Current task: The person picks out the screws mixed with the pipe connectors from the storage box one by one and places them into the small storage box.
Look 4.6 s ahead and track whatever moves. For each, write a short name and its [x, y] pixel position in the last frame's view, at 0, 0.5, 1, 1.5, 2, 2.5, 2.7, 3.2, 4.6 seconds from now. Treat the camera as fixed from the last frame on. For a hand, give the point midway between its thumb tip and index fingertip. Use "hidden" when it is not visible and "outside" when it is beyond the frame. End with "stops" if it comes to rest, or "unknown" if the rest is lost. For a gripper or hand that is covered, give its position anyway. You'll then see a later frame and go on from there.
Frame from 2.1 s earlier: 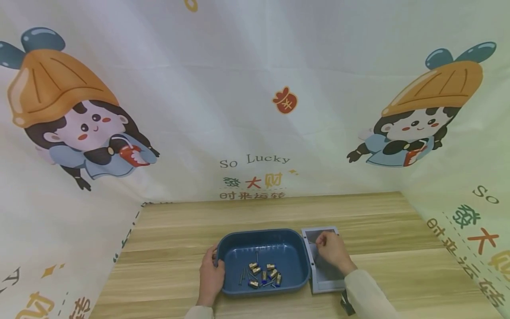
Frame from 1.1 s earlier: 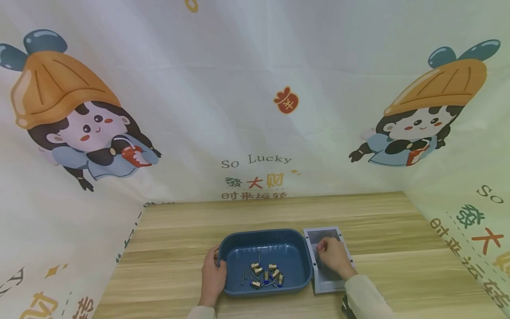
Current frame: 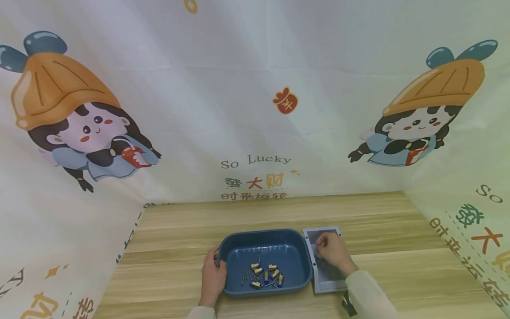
right hand: [308, 240] [303, 236] [294, 235] [288, 234] [280, 237] [274, 240] [272, 242] [267, 245] [257, 252]

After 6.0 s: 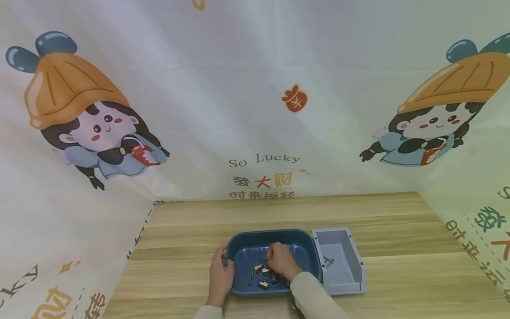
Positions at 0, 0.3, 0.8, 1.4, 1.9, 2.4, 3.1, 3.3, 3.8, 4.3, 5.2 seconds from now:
thin metal screw: [267, 256] [267, 256] [271, 253] [275, 251] [279, 248] [284, 246] [295, 241] [299, 240] [310, 236] [320, 238] [325, 246]
right hand: [263, 252] [265, 250] [268, 247] [271, 245] [276, 242] [280, 241] [291, 237] [294, 235] [304, 233] [314, 234] [317, 241]

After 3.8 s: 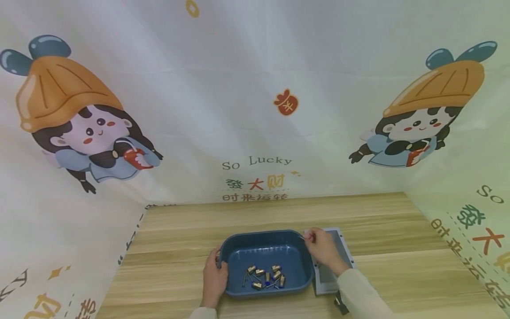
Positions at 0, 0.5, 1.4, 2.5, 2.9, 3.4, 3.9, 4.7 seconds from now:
thin metal screw: [303, 237] [312, 239] [317, 246] [319, 252] hidden hidden hidden hidden
right hand: [297, 234] [306, 235] [310, 242] [310, 246] [309, 247] [308, 242] [304, 238] [292, 238]

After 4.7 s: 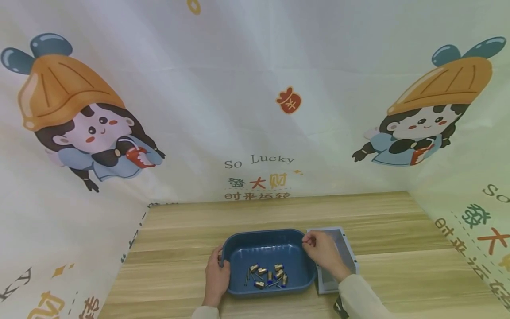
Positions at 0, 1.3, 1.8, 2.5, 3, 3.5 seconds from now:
right hand: [295, 237] [279, 251] [278, 254] [278, 261] stops

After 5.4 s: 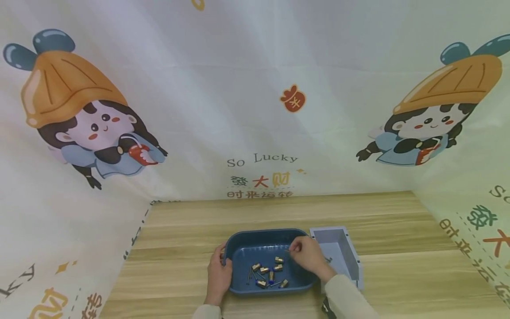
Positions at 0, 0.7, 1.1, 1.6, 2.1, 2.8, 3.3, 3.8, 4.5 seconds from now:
thin metal screw: [289, 253] [299, 245] [307, 243] [315, 243] [323, 243] [323, 249] [322, 254] hidden hidden
right hand: [283, 245] [293, 240] [301, 239] unknown

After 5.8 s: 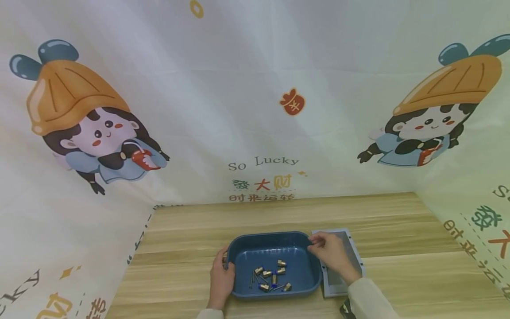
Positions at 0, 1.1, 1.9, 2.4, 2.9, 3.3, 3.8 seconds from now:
right hand: [299, 238] [286, 245] [278, 252] [275, 257] [272, 267] [271, 269] [271, 272]

